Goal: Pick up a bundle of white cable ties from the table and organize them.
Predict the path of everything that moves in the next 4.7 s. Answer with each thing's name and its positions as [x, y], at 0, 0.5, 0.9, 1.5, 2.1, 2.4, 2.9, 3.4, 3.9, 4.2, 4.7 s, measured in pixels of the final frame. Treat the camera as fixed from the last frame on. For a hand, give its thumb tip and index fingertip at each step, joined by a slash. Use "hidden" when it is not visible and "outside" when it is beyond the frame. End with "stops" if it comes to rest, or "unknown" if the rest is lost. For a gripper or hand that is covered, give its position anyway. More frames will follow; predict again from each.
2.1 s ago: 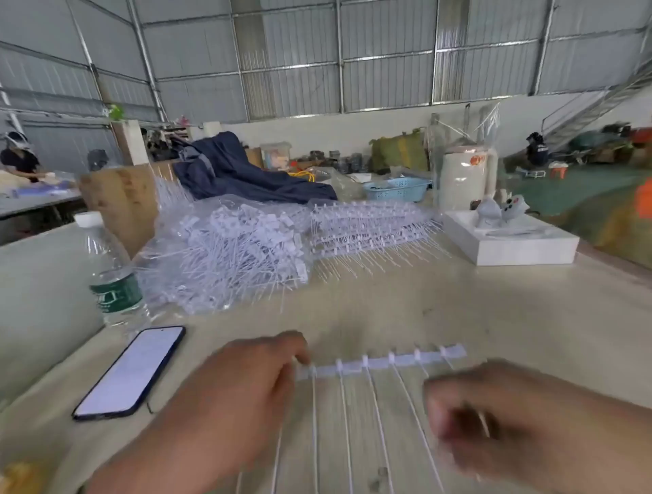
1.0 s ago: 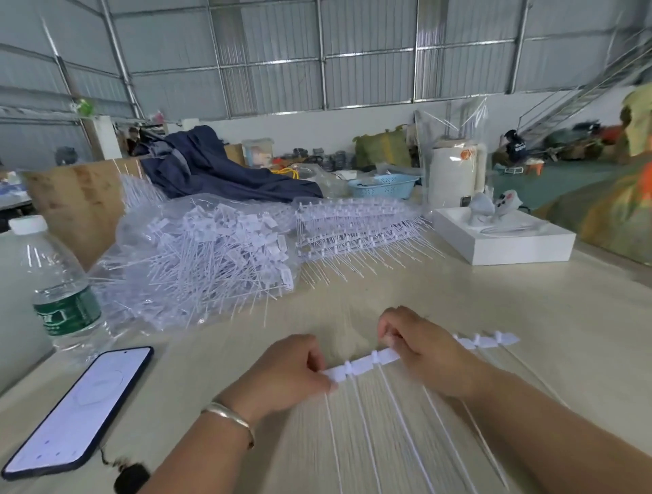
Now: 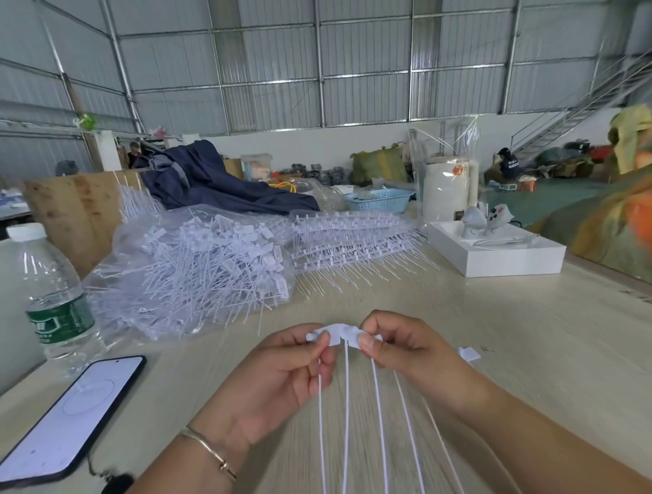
strip of white cable ties: [377, 351] [378, 349] [385, 353] [381, 370] [388, 367] [391, 353] [376, 367] [376, 359] [369, 368] [378, 352] [377, 352]
left hand: [335, 342]/[342, 340] [341, 337]/[338, 343] [329, 327]/[332, 341] [336, 363]/[334, 375] [336, 348]/[327, 353] [318, 333]/[307, 350] [336, 324]/[317, 344] [341, 339]/[336, 350] [369, 356]/[383, 362] [346, 342]/[326, 354] [344, 336]/[334, 354]
right hand: [357, 336]/[370, 354] [360, 334]/[374, 352] [362, 332]/[368, 340] [362, 360]/[356, 359] [357, 352]/[359, 360] [372, 335]/[365, 336] [379, 343]/[362, 346] [362, 338]/[385, 352] [353, 357]/[370, 370] [371, 334]/[387, 344] [369, 337]/[364, 325]

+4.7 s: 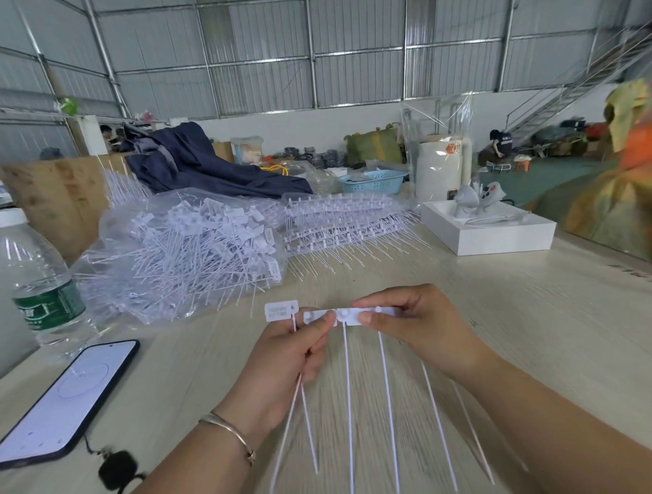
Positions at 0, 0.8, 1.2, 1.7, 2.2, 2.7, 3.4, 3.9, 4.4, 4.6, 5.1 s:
strip of white cable ties: [367, 328] [382, 376] [367, 334] [355, 329] [354, 342] [347, 331] [352, 323] [344, 324] [347, 342] [355, 374] [357, 343]
left hand: [334, 313]/[325, 331] [332, 374]/[318, 381] [333, 322]/[320, 328] [341, 316]/[343, 325] [348, 322]/[350, 336] [340, 298]/[340, 333] [326, 308]/[328, 331] [329, 308]/[327, 328] [333, 335]/[333, 337] [338, 371]/[328, 373] [344, 343]/[314, 347]
right hand: [360, 313]/[354, 303] [380, 356]/[370, 358] [368, 318]/[365, 309] [358, 311]/[369, 311] [352, 331]/[360, 340] [350, 311]/[370, 331] [360, 305]/[373, 307] [358, 314]/[346, 299] [353, 337]/[344, 326] [360, 370]/[345, 361] [374, 334]/[357, 325]

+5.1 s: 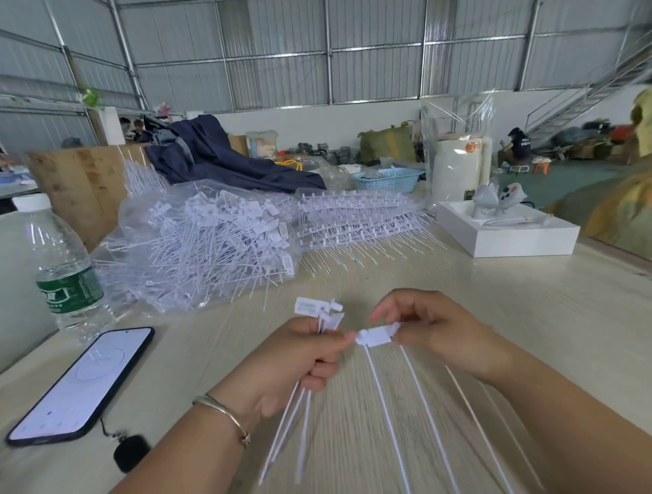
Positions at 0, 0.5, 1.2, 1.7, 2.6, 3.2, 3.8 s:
strip of white cable ties: [372, 341] [365, 332] [361, 320] [363, 319] [368, 324] [397, 360] [350, 331]
left hand: [358, 341]/[329, 343] [360, 332]/[348, 336] [351, 315]/[326, 324] [376, 318]/[381, 326] [363, 316]/[360, 326] [345, 370]/[333, 365] [334, 291]/[329, 323]
right hand: [389, 332]/[372, 323] [371, 321]/[364, 300] [379, 302]/[383, 326] [369, 305]/[362, 331] [392, 318]/[382, 306] [398, 358]/[399, 350] [391, 334]/[374, 321]

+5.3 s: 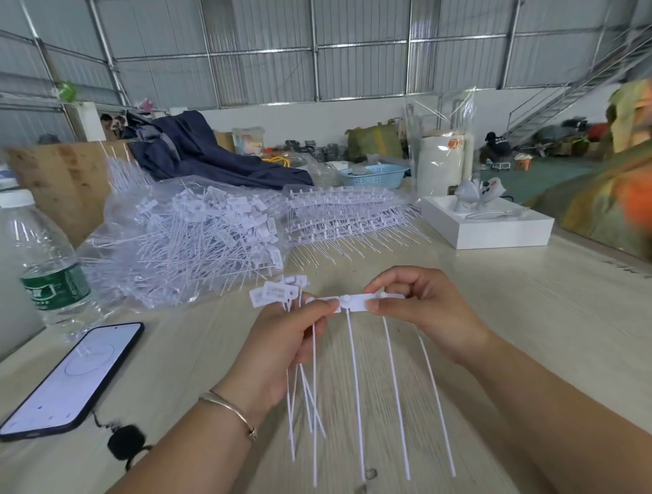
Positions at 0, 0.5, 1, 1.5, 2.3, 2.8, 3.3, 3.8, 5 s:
strip of white cable ties: [344, 316] [353, 324] [362, 376] [347, 311] [341, 320] [342, 314] [336, 316] [331, 317] [328, 319]
left hand: [335, 303]/[325, 317] [352, 320]/[347, 326] [351, 388]/[343, 380] [346, 311]/[304, 313] [353, 314]/[345, 313] [356, 302]/[332, 315] [335, 304]/[337, 314] [352, 317]/[344, 317] [348, 300]/[330, 318]
right hand: [367, 304]/[368, 297] [376, 319]/[369, 308] [387, 375]/[369, 365] [398, 311]/[375, 295] [371, 306]/[359, 297] [364, 303]/[372, 300] [367, 300]/[369, 299] [379, 305]/[373, 300] [370, 302]/[369, 294]

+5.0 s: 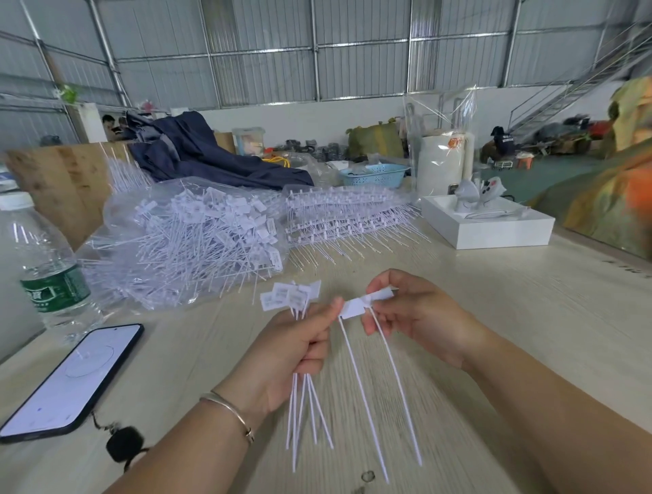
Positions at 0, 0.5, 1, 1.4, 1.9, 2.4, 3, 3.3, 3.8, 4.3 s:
strip of white cable ties: [326, 321] [322, 318] [328, 327] [322, 322] [319, 320] [318, 318] [314, 312] [316, 311] [294, 307] [298, 283]
left hand: [346, 301]/[328, 320] [346, 314]/[316, 319] [360, 326]/[363, 338] [348, 320]/[335, 323] [349, 308]/[353, 316] [353, 326]/[351, 337] [342, 306]/[340, 316] [332, 288]/[351, 307] [313, 288]/[322, 287] [325, 304]/[347, 320]
right hand: [369, 303]/[368, 295] [370, 300]/[378, 311] [354, 324]/[353, 334] [360, 309]/[384, 326] [361, 290]/[351, 304] [367, 306]/[374, 319] [372, 275]/[383, 288] [354, 291]/[359, 299] [317, 364]/[316, 371] [319, 351]/[306, 352]

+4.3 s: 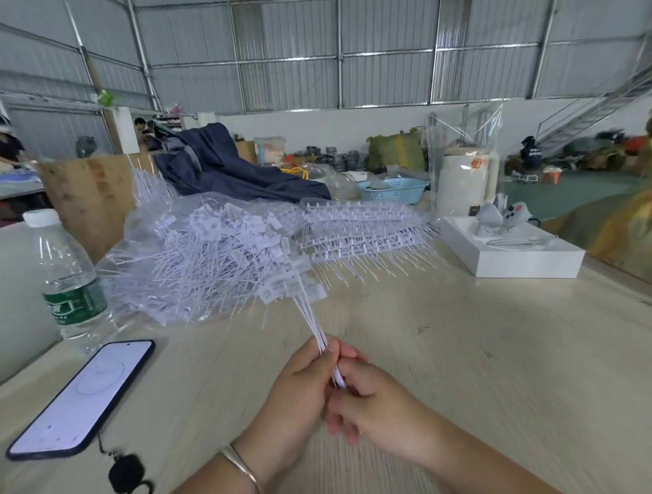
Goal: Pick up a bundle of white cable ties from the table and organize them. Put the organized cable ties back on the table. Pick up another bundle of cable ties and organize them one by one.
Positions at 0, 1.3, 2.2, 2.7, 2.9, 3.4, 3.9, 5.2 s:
stack of white cable tie strips: [372, 247] [372, 247] [372, 247] [358, 250] [364, 266] [384, 349] [391, 357] [390, 370]
single strip of white cable ties: hidden hidden hidden hidden hidden [359, 294] [359, 294] [364, 270]
left hand: [335, 341]/[357, 360] [248, 253]/[250, 253] [303, 217]/[295, 214] [317, 231]/[315, 238] [314, 248]/[315, 257] [318, 349]/[296, 360] [328, 358]/[330, 344] [321, 326]/[334, 297]
right hand: [326, 390]/[313, 390] [298, 209]/[289, 213] [339, 275]/[370, 252] [371, 273]/[366, 266] [383, 290]/[378, 286] [395, 415]/[405, 421] [346, 352]/[344, 320] [365, 342]/[359, 295]

